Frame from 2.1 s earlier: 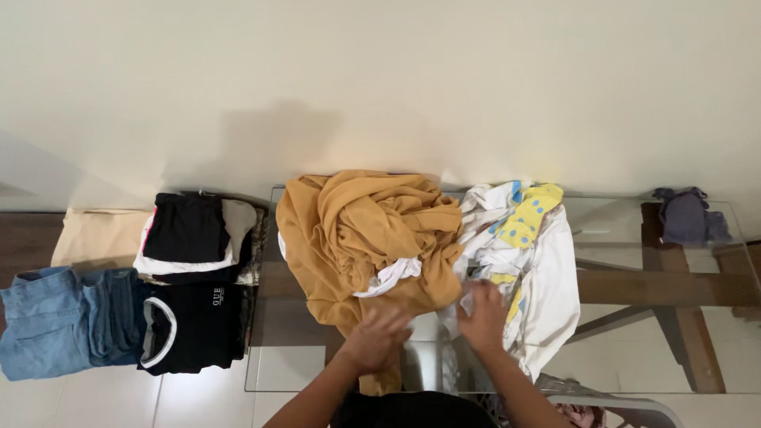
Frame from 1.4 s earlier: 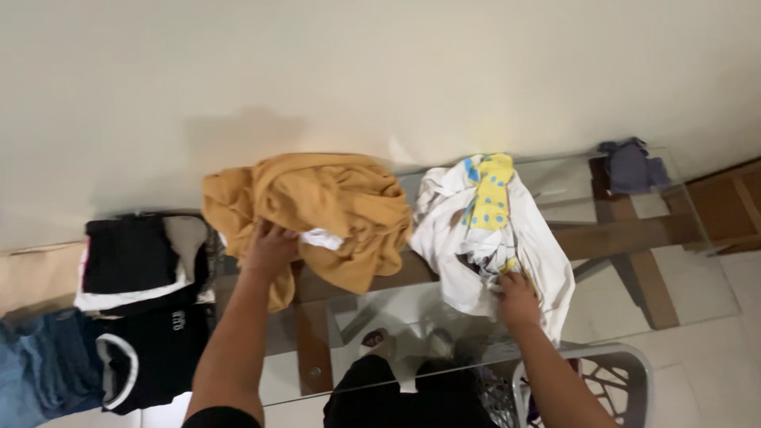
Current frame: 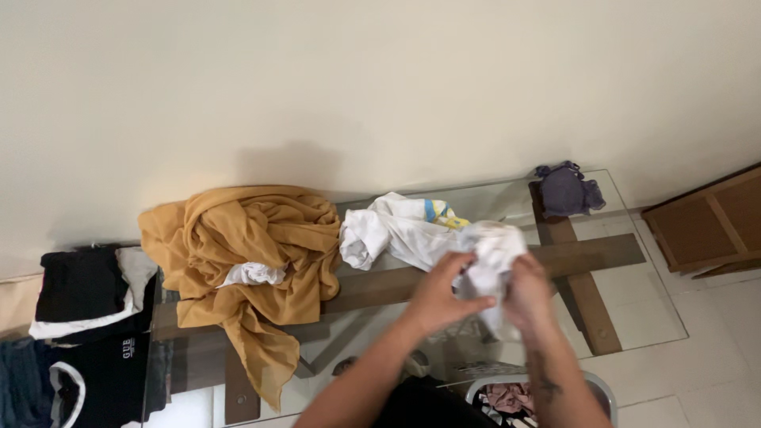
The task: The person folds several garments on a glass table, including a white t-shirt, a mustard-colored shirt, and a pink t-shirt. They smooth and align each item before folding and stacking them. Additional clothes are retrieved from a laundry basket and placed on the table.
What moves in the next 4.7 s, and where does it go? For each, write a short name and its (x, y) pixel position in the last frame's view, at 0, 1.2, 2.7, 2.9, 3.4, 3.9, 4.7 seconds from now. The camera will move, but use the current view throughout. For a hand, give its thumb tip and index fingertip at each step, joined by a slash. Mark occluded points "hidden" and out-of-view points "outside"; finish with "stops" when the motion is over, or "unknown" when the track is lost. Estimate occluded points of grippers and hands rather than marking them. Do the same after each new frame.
white t-shirt with cartoon print: (458, 250) (405, 265) (453, 280) (433, 292) (427, 295) (424, 297) (428, 306)
left hand: (480, 297)/(470, 260) (386, 264)/(373, 247) (330, 234)/(350, 234) (359, 268)/(353, 251) (405, 285)/(415, 270) (406, 297)/(409, 261) (406, 262)/(407, 262)
right hand: (508, 261)/(498, 246) (441, 244)/(442, 230) (621, 212)/(608, 215) (520, 241)/(524, 235) (430, 322)/(431, 317) (428, 332)/(421, 327) (481, 372)/(466, 362)

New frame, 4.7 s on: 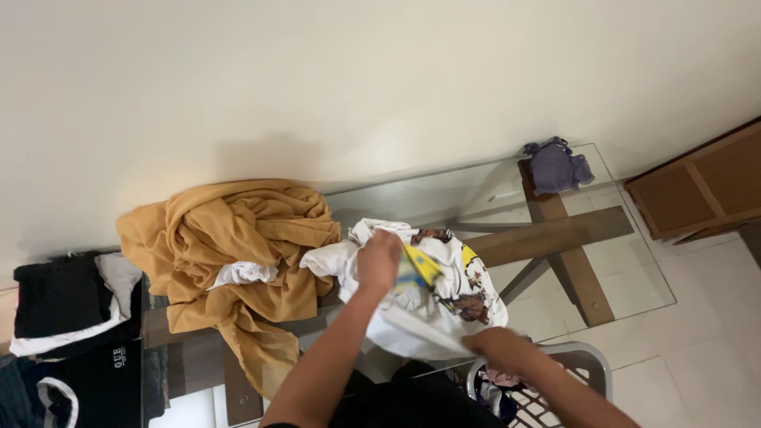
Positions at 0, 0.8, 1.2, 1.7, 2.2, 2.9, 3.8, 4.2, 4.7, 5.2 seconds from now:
white t-shirt with cartoon print: (422, 289) (404, 254) (424, 240) (479, 242) (432, 218) (423, 251) (413, 232) (428, 213) (486, 190) (551, 184)
left hand: (397, 246)/(398, 247) (377, 182)/(385, 186) (352, 178)/(345, 174) (448, 243)/(447, 239) (381, 163)/(395, 171) (364, 165)/(349, 168) (394, 166)/(414, 158) (353, 153)/(366, 155) (412, 188)/(410, 147) (450, 200)/(448, 184)
right hand: (477, 350)/(462, 341) (429, 234)/(427, 224) (496, 178)/(471, 181) (536, 174)/(503, 173) (525, 197)/(532, 200) (481, 180)/(472, 183) (429, 244)/(437, 232) (517, 161)/(507, 160) (662, 89)/(643, 97) (700, 90)/(670, 96)

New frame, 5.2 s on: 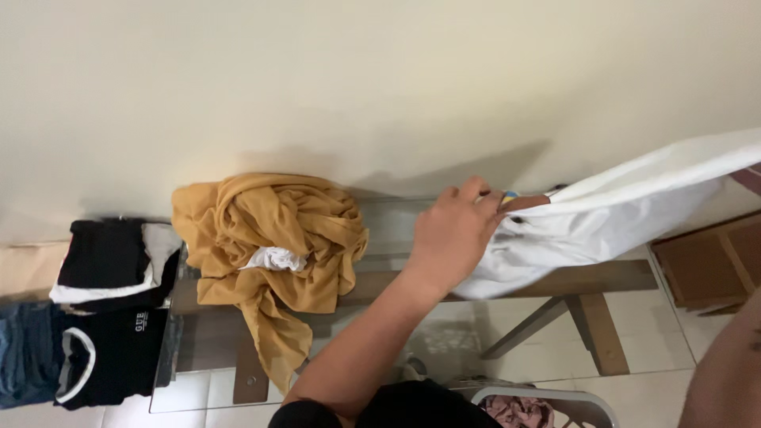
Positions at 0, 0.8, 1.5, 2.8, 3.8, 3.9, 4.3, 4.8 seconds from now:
white t-shirt with cartoon print: (589, 224) (589, 252) (450, 265) (457, 260) (460, 266) (458, 266) (458, 259) (450, 265)
left hand: (491, 222)/(491, 207) (499, 274)/(492, 287) (400, 322)/(386, 306) (327, 273)/(320, 269) (417, 307)/(419, 303) (421, 303)/(417, 289) (429, 291)/(434, 284) (315, 286)/(322, 281)
right hand: (744, 158)/(714, 159) outside/(746, 222) (420, 220)/(418, 219) (543, 335)/(545, 323) (420, 286)/(423, 286) (418, 283)/(419, 285) (441, 255)/(441, 258) (505, 312)/(520, 310)

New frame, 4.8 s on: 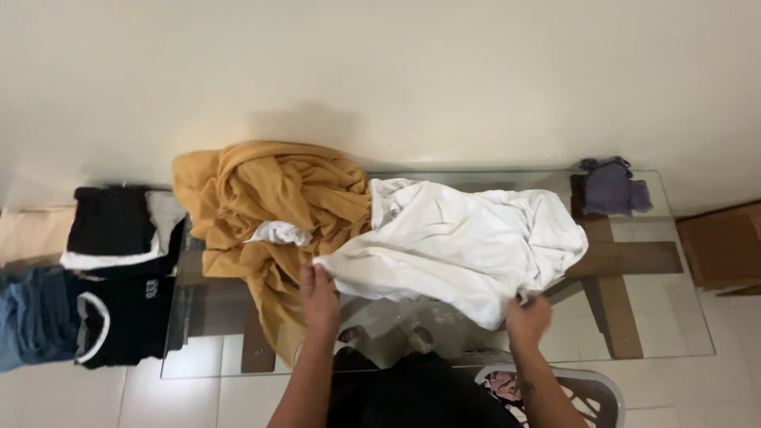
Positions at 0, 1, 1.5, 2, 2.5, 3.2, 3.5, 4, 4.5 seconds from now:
white t-shirt with cartoon print: (458, 247) (445, 233) (447, 248) (440, 258) (435, 259) (441, 263) (452, 258) (478, 258) (542, 219)
left hand: (318, 267)/(325, 262) (424, 282)/(412, 258) (421, 264)/(434, 276) (387, 239)/(428, 246) (400, 235)/(439, 250) (416, 231)/(428, 239) (402, 253)/(400, 241) (312, 206)/(322, 194) (323, 130)/(322, 112)
right hand: (513, 296)/(530, 294) (445, 277)/(436, 264) (444, 281)/(457, 248) (500, 236)/(519, 222) (438, 277)/(434, 249) (490, 255)/(478, 256) (576, 243)/(559, 242) (621, 269)/(620, 254) (728, 244)/(740, 231)

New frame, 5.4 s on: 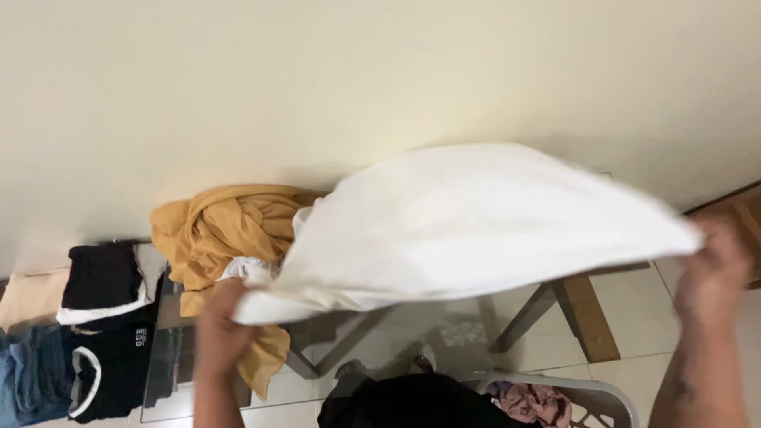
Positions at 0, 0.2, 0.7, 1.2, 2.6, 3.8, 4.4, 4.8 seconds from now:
white t-shirt with cartoon print: (470, 232) (450, 259) (444, 275) (439, 276) (457, 305) (446, 301) (443, 306) (468, 204)
left hand: (264, 313)/(261, 289) (298, 353)/(301, 335) (333, 365)/(329, 341) (353, 390)/(348, 343) (356, 275)/(345, 251) (312, 351)/(280, 344) (281, 307)/(278, 301) (216, 199)/(227, 191)
right hand: (677, 248)/(682, 238) (610, 306)/(613, 300) (560, 317)/(573, 317) (558, 310)/(562, 317) (560, 246)/(588, 234) (572, 289)/(603, 292) (592, 278)/(591, 277) (730, 166)/(732, 153)

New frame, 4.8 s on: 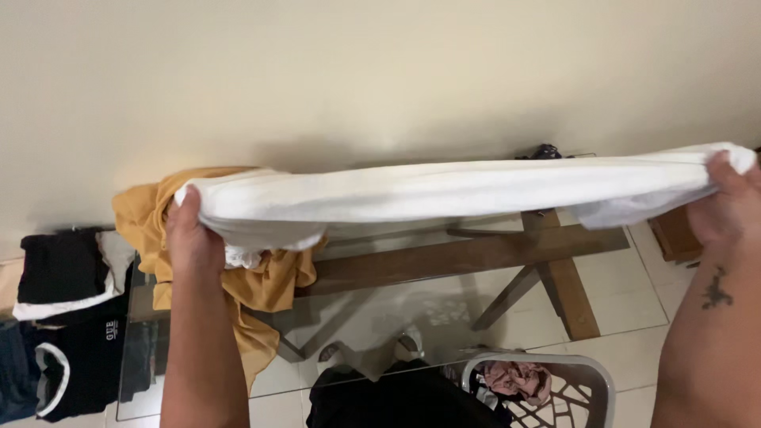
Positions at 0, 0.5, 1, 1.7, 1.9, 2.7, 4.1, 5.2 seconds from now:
white t-shirt with cartoon print: (458, 193) (460, 273) (467, 278) (455, 315) (455, 318) (422, 252) (416, 279) (413, 279)
left hand: (191, 189)/(202, 180) (304, 317)/(291, 329) (280, 312)/(276, 300) (398, 362)/(398, 381) (399, 352)/(408, 367) (370, 204)/(348, 173) (360, 267)/(356, 267) (378, 286)/(344, 265)
right hand: (714, 153)/(716, 140) (614, 303)/(621, 309) (662, 297)/(662, 291) (427, 292)/(428, 257) (421, 301)/(423, 280) (491, 193)/(492, 167) (470, 264)/(474, 252) (453, 263)/(462, 239)

